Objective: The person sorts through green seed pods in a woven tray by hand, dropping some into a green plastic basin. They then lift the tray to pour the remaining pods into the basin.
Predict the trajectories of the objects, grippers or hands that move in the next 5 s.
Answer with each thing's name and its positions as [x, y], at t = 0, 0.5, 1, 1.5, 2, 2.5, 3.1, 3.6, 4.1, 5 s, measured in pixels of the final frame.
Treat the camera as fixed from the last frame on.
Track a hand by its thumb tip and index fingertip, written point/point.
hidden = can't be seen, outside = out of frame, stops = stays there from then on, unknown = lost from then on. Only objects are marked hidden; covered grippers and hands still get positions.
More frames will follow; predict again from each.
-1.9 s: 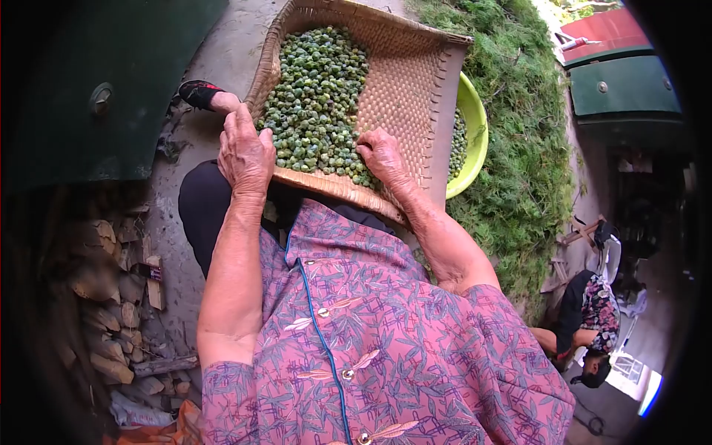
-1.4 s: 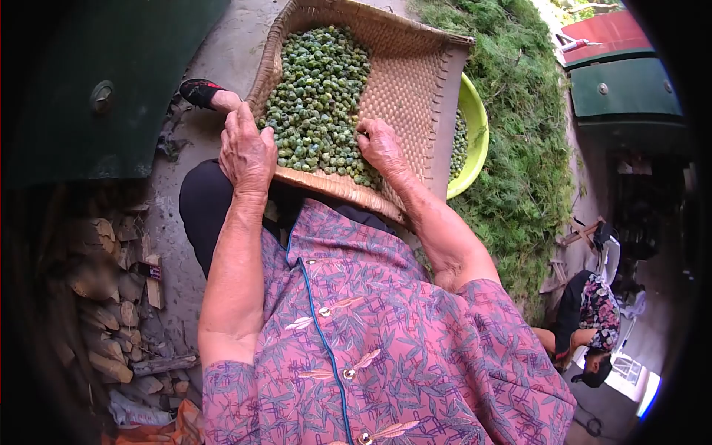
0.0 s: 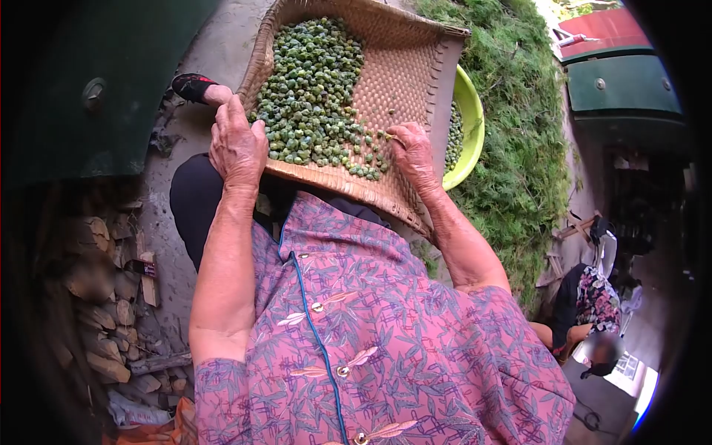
green seed pod: hidden hidden [387, 169] [360, 165] hidden hidden hidden hidden hidden hidden
right hand: [393, 142]/[391, 130] [403, 142]/[403, 137] [384, 157]/[381, 155] [364, 169]/[361, 162] [463, 175]/[462, 169] [401, 142]/[401, 138] [367, 121]/[371, 120] [382, 110]/[384, 106] [374, 110]/[378, 108] [429, 123]/[430, 118]

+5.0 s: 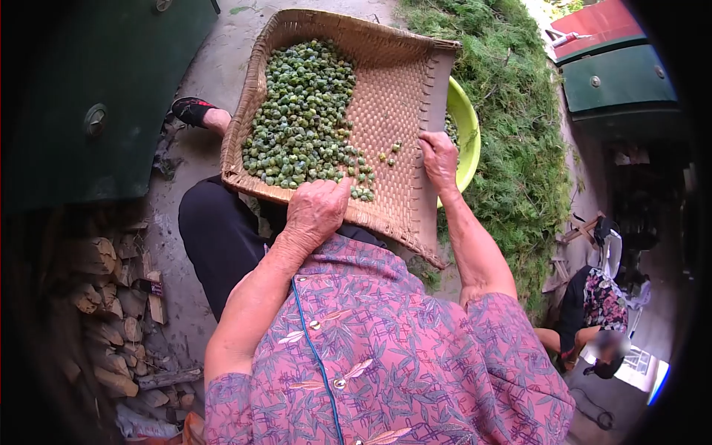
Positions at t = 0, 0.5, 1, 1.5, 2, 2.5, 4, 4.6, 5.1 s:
left hand: [344, 194]/[346, 183] [341, 196]/[346, 183] [341, 196]/[346, 181] [342, 196]/[347, 184] [321, 173]/[323, 156] [224, 141]/[222, 129] [243, 151]/[230, 133] stops
right hand: [422, 140]/[423, 135] [390, 113]/[391, 110] [403, 106]/[404, 102] [463, 157]/[465, 157] [433, 163]/[433, 154] [381, 167]/[381, 153] [349, 152]/[351, 143] [388, 148]/[389, 142] [360, 139]/[355, 135]

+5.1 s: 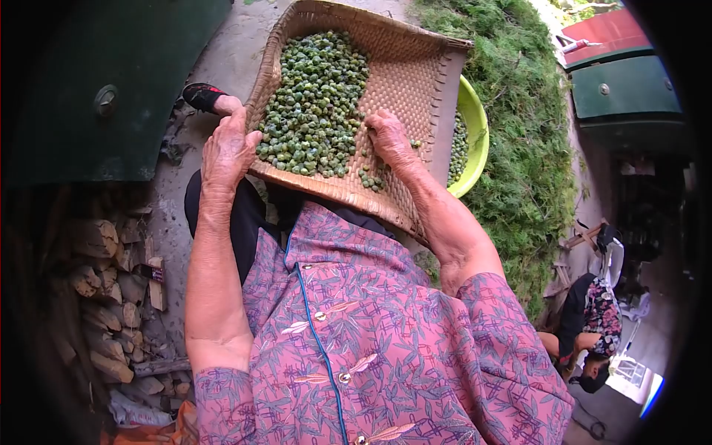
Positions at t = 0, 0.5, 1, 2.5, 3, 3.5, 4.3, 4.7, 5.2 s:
left hand: [256, 134]/[241, 115] [257, 133]/[243, 117] [256, 134]/[242, 115] [257, 133]/[244, 113] [258, 131]/[242, 113] [256, 133]/[245, 110] [258, 135]/[244, 117] [258, 135]/[243, 117] [272, 131]/[264, 106]
right hand: [372, 130]/[367, 126] [459, 144]/[462, 137] [398, 144]/[397, 134] [394, 119]/[394, 111] [440, 149]/[442, 135] [402, 163]/[401, 154] [413, 158]/[413, 152] [464, 157]/[466, 147] [396, 161]/[397, 156]

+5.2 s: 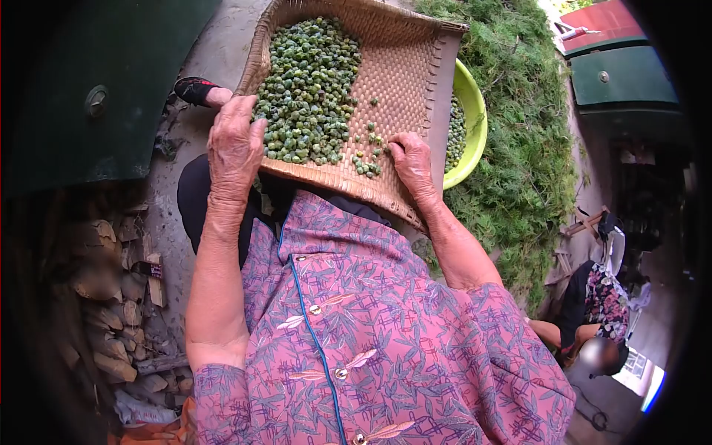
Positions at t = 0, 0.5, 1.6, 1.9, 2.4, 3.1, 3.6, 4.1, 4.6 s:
green seed pod: [387, 150] [352, 160] hidden hidden hidden hidden hidden hidden hidden
left hand: [260, 120]/[251, 95] [352, 167]/[351, 149] [348, 174]/[340, 168] [349, 174]/[340, 168] [350, 174]/[342, 166] [354, 156]/[351, 157] [352, 157]/[352, 154] [346, 153]/[343, 154] [326, 140]/[331, 138]
right hand: [391, 146]/[392, 141] [361, 159]/[360, 157] [379, 141]/[375, 125] [376, 141]/[374, 129] [446, 139]/[448, 130] [363, 163]/[363, 149] [362, 160]/[365, 146] [355, 162]/[358, 144] [353, 159]/[356, 140]

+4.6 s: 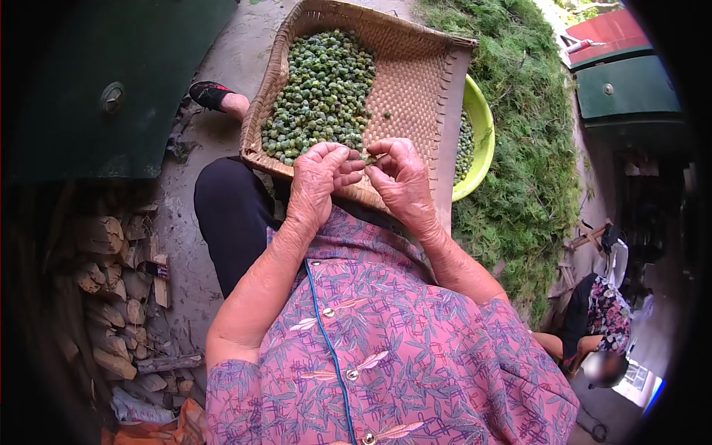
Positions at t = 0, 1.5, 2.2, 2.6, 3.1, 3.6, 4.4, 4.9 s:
green seed pod with twig: [370, 160] [345, 176] hidden hidden hidden hidden hidden hidden
left hand: [344, 150]/[348, 148] [333, 161]/[337, 162] [272, 211]/[281, 198] [281, 185]/[286, 175] [312, 129]/[319, 126] [313, 118]/[318, 114] [319, 127]/[323, 124] [317, 127]/[321, 123]
right hand: [369, 169]/[373, 151] [355, 181]/[349, 167] [468, 170]/[472, 161] [483, 179]/[485, 170] [400, 120]/[400, 114] [374, 147]/[374, 139] [399, 160]/[396, 153] [416, 151]/[418, 146]

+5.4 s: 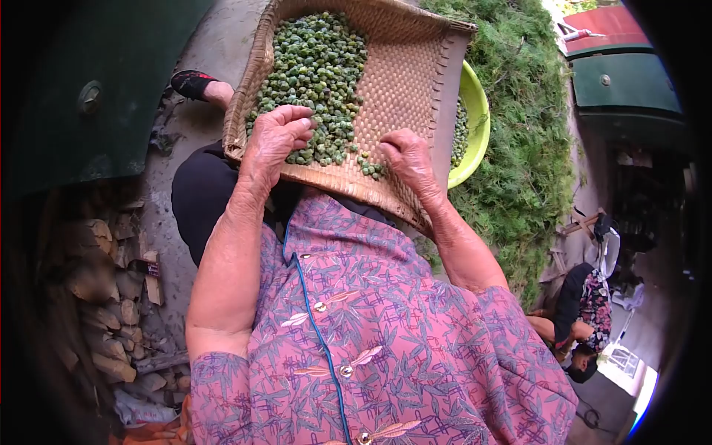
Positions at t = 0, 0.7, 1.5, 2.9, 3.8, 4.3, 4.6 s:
right hand: [382, 145]/[384, 142] [365, 159]/[366, 151] [451, 125]/[455, 122] [363, 103]/[360, 94] [367, 133]/[366, 127] [352, 150]/[356, 145] [384, 129]/[389, 126]

